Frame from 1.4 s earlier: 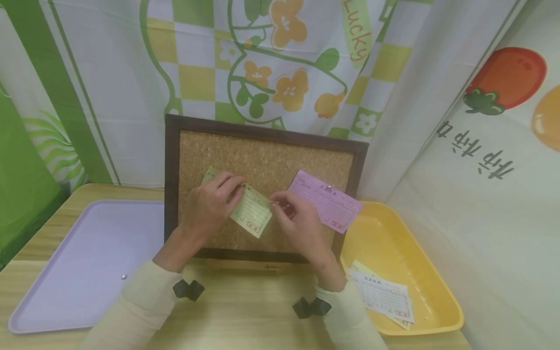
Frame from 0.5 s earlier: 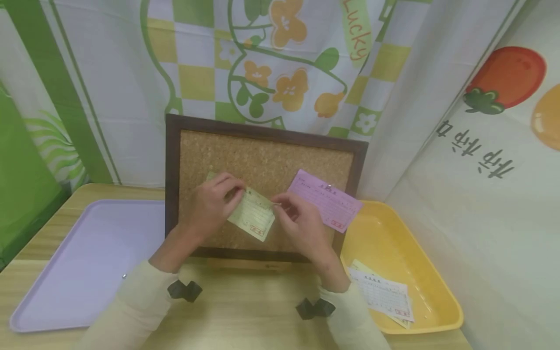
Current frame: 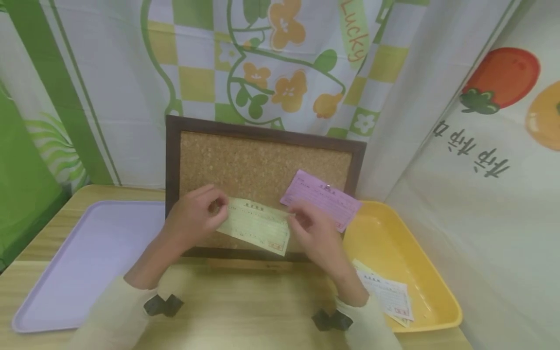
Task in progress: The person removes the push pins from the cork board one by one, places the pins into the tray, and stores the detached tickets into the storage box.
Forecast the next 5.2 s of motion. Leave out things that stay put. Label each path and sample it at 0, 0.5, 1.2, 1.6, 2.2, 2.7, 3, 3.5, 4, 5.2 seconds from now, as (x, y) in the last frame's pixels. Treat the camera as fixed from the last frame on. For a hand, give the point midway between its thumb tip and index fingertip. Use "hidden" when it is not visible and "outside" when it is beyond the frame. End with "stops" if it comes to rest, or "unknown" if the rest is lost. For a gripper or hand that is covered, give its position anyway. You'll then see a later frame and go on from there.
light green paper ticket: (255, 226) (286, 241) (327, 250) (342, 253) (361, 262) (369, 268) (370, 267) (370, 284) stops
silver push pin: (227, 202) (200, 228) (169, 238) (154, 243) (146, 251) (141, 257) (140, 259) (132, 269) stops
left hand: (228, 206) (202, 227) (173, 239) (159, 244) (151, 255) (145, 259) (144, 260) (144, 259) (163, 253) (265, 232)
right hand: (292, 216) (322, 232) (363, 243) (380, 248) (397, 256) (405, 262) (406, 264) (404, 268) (394, 257) (366, 219)

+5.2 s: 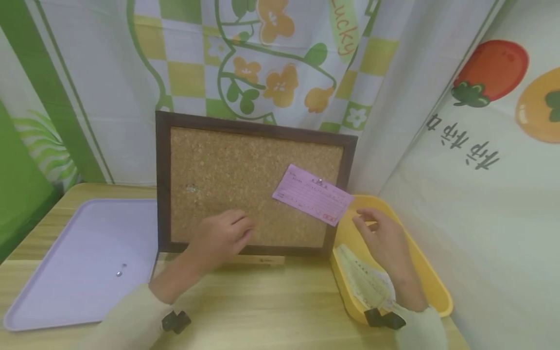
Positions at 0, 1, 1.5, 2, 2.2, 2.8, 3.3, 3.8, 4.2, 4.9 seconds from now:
pink paper ticket: (312, 194) (315, 196) (317, 197) (317, 199) (318, 199) (319, 200) (320, 202) (320, 202) (320, 202) (321, 208)
left hand: (257, 227) (304, 209) (318, 192) (325, 184) (327, 182) (326, 183) (326, 183) (324, 184) (321, 185) (309, 204)
right hand: (358, 214) (348, 208) (348, 206) (348, 206) (348, 206) (348, 207) (348, 208) (350, 209) (350, 208) (354, 213)

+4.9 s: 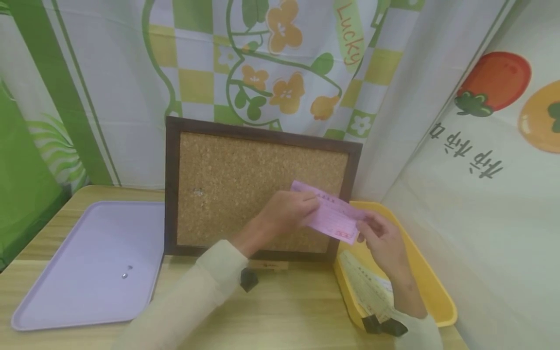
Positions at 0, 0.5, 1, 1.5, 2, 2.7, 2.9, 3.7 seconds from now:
pink paper ticket: (326, 213) (332, 224) (347, 235) (361, 249) (369, 256) (372, 262) (372, 266) (370, 272)
silver push pin: hidden hidden hidden hidden hidden (174, 234) (162, 237) (146, 247)
left hand: (314, 209) (302, 212) (281, 223) (253, 224) (223, 226) (178, 235) (167, 238) (150, 248)
right hand: (358, 218) (370, 224) (383, 232) (397, 246) (405, 252) (404, 257) (404, 259) (400, 260)

